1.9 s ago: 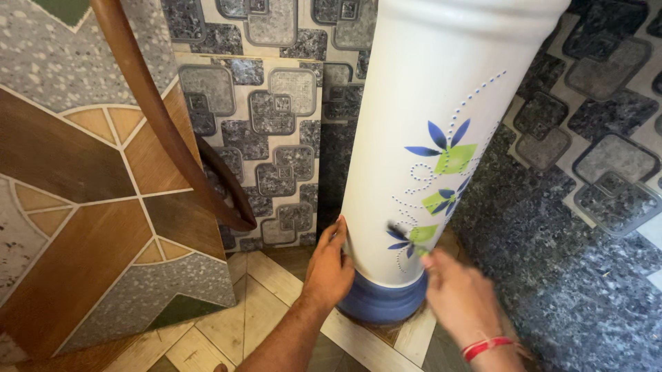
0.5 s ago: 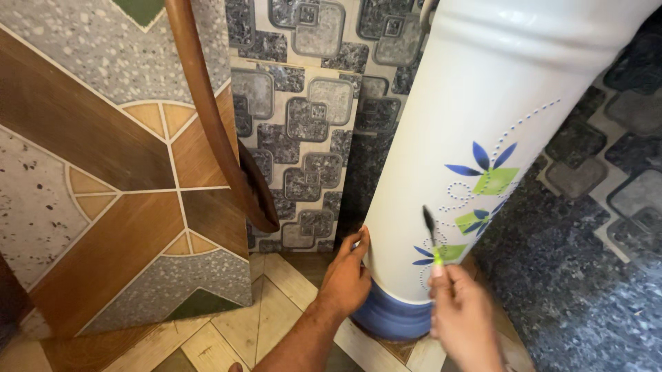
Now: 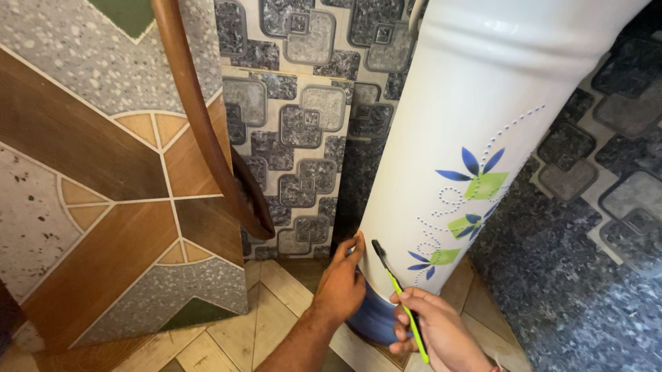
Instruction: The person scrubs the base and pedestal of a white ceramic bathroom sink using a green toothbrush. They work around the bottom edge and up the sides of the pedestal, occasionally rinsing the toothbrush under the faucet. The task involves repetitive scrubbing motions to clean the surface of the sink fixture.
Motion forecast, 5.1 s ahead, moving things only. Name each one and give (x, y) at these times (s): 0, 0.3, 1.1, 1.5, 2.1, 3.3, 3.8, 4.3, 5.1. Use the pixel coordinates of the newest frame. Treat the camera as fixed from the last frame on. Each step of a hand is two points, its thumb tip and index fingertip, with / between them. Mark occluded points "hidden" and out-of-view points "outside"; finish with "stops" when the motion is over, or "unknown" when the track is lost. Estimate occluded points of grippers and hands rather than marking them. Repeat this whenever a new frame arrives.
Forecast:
green toothbrush with black head: (399, 292) (399, 282) (419, 255) (401, 275) (411, 244) (398, 253) (397, 254) (392, 256) (393, 245)
left hand: (357, 277)/(360, 231) (357, 276)/(361, 231) (356, 275)/(361, 230) (351, 264)/(361, 234) (348, 250)/(361, 234) stops
right hand: (403, 293)/(394, 305) (408, 292)/(398, 300) (432, 266)/(420, 283) (409, 282)/(401, 298) (422, 259)/(411, 272) (407, 266)/(399, 279) (405, 267)/(399, 276) (402, 269)/(397, 280) (400, 256)/(394, 267)

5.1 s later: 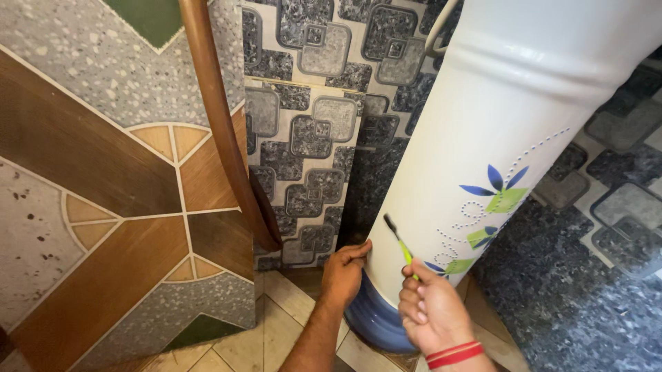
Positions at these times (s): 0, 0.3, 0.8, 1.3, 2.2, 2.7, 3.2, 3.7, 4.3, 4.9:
green toothbrush with black head: (407, 253) (395, 265) (410, 232) (406, 239) (410, 229) (422, 209) (409, 221) (428, 199) (426, 210) (433, 228)
left hand: (362, 257)/(371, 242) (363, 256)/(370, 242) (363, 255)/(372, 243) (360, 252)/(368, 237) (366, 248)/(373, 225) (367, 248)/(374, 223) (367, 247)/(373, 224) (371, 230)/(377, 207) (374, 239)/(377, 204) (376, 237)/(379, 205)
right hand: (414, 264)/(409, 275) (400, 270)/(397, 281) (418, 241)/(414, 252) (411, 249)/(407, 257) (416, 239)/(413, 249) (429, 217)/(424, 229) (413, 231)/(409, 239) (433, 206)/(429, 218) (434, 220)/(430, 230) (442, 239)/(434, 252)

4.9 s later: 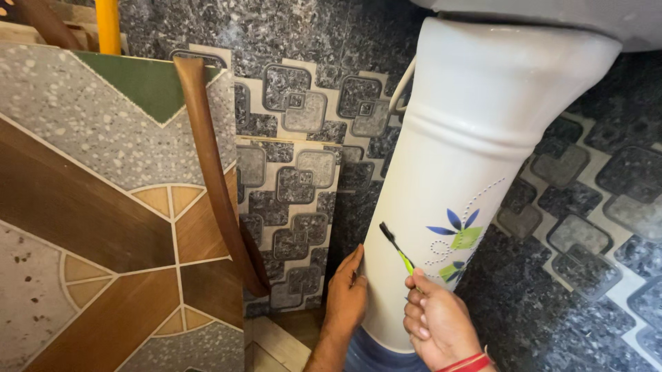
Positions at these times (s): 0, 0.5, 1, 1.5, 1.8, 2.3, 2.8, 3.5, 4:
green toothbrush with black head: (409, 265) (405, 271) (414, 275) (415, 294) (522, 294) outside outside outside outside
chrome faucet lever: hidden hidden hidden hidden hidden (427, 29) outside outside outside
left hand: (359, 276)/(360, 245) (359, 278)/(360, 245) (360, 279)/(359, 246) (359, 280)/(359, 244) (359, 272)/(355, 244) (277, 199)/(271, 185) outside outside outside
right hand: (417, 274)/(411, 287) (414, 279)/(410, 291) (425, 283)/(417, 299) (424, 301)/(418, 316) (521, 300)/(501, 304) outside outside outside outside

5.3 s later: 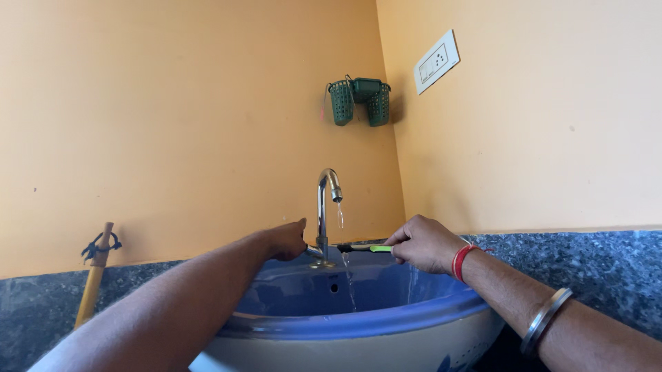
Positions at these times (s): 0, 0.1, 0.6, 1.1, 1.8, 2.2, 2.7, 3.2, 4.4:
green toothbrush with black head: (381, 248) (380, 246) (378, 248) (382, 246) (418, 191) (427, 207) outside outside outside
left hand: (301, 244)/(302, 227) (300, 245)/(301, 228) (303, 248)/(299, 218) (303, 246)/(302, 218) (274, 221)/(294, 192) (294, 243)/(309, 217) outside/(185, 349) outside outside
right hand: (396, 250)/(390, 252) (394, 250)/(387, 250) (392, 253)/(384, 250) (400, 253)/(386, 246) (435, 219)/(423, 218) (451, 229)/(442, 225) outside outside outside

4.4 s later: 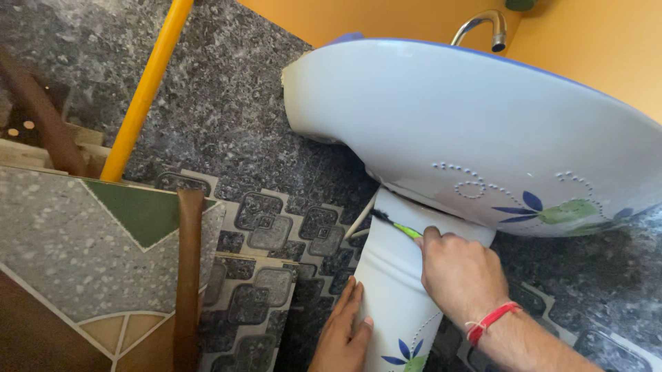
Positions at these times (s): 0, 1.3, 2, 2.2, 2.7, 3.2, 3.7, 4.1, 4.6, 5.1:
green toothbrush with black head: (412, 234) (419, 219) (403, 267) (409, 250) (407, 257) (413, 255) (433, 224) (427, 248) (425, 259) (422, 271)
right hand: (419, 245)/(435, 248) (427, 234)/(444, 243) (413, 282)/(429, 285) (421, 262)/(437, 267) (418, 271)/(432, 274) (425, 264)/(439, 268) (445, 238)/(455, 245) (442, 256)/(453, 258) (436, 271)/(445, 269) (435, 286)/(445, 286)

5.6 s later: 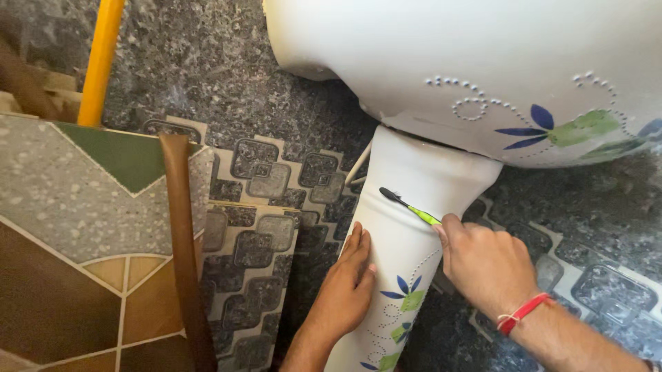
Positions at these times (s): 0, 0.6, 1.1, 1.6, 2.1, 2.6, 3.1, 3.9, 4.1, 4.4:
green toothbrush with black head: (426, 217) (427, 214) (442, 186) (453, 165) (456, 180) (466, 178) (466, 170) (446, 196) (437, 195) (452, 198)
right hand: (439, 230)/(451, 232) (441, 222)/(454, 229) (456, 200)/(469, 207) (467, 184)/(477, 187) (476, 197)/(479, 197) (480, 198)/(490, 198) (483, 194)/(492, 194) (462, 213)/(471, 210) (453, 207)/(465, 207) (468, 212)/(476, 208)

